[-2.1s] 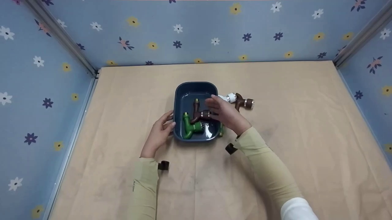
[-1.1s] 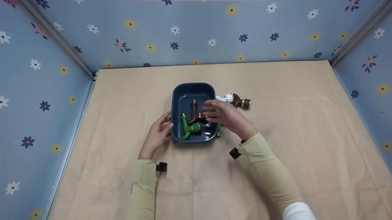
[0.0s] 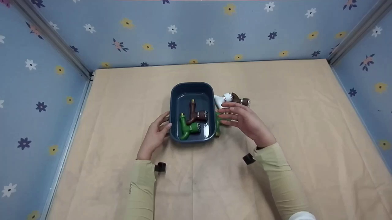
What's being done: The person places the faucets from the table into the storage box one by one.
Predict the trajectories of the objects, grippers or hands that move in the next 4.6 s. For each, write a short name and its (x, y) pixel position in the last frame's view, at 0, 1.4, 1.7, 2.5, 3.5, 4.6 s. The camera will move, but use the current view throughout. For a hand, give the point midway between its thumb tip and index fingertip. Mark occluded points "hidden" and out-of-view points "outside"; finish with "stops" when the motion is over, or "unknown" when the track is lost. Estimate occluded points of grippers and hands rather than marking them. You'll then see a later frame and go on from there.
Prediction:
right hand: (221, 104) (245, 106) (249, 106) (254, 104) (254, 101) (252, 100)

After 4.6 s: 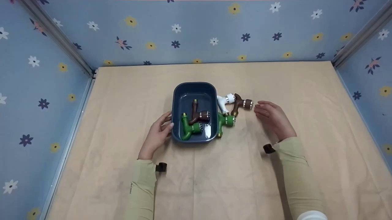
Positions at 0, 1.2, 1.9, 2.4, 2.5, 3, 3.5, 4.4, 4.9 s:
right hand: (255, 101) (249, 98) (246, 99) (246, 100) (246, 100) (246, 100) (245, 99) (249, 100) (252, 101)

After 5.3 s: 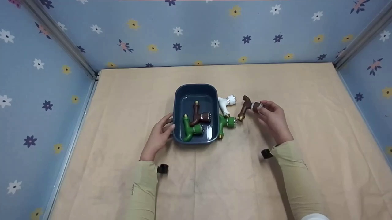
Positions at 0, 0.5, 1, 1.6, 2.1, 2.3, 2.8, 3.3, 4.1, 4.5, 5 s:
brown faucet: (249, 106) (247, 105) (244, 103) (234, 103) (229, 103) (227, 103) (224, 104) (219, 105) (212, 106) (211, 107) (208, 108)
right hand: (254, 103) (253, 103) (250, 101) (241, 100) (235, 99) (233, 100) (230, 101) (225, 101) (217, 102) (215, 103) (212, 103)

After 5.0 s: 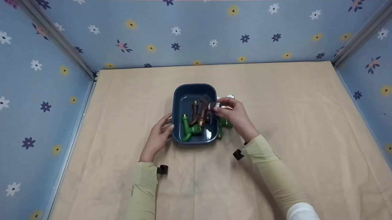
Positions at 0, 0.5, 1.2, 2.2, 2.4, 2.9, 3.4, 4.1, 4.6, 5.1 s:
brown faucet: (207, 108) (203, 109) (200, 110) (196, 108) (195, 108) (193, 109) (192, 110) stops
right hand: (211, 102) (208, 104) (204, 104) (199, 102) (197, 103) (195, 104) (195, 102) (197, 97) (199, 97) (201, 97)

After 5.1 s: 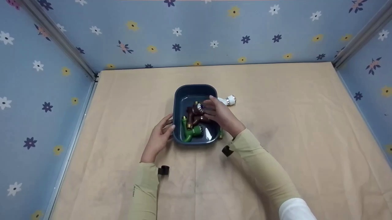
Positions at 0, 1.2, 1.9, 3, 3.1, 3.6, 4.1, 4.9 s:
right hand: (202, 97) (206, 103) (214, 107) (236, 109) (238, 110) (241, 113) (240, 112) (234, 112)

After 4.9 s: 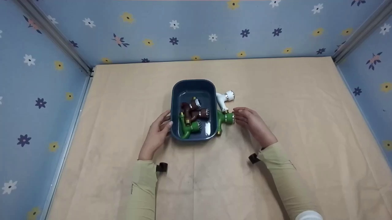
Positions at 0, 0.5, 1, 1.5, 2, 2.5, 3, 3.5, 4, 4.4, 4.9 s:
green faucet: (224, 119) (224, 119) (224, 119) (222, 119) (223, 120) (223, 119) (223, 120) (223, 122) (224, 123) (225, 124) (227, 127)
right hand: (232, 108) (231, 108) (227, 112) (228, 113) (227, 113) (227, 114) (226, 115) (227, 116) (228, 117) (230, 119) (233, 121)

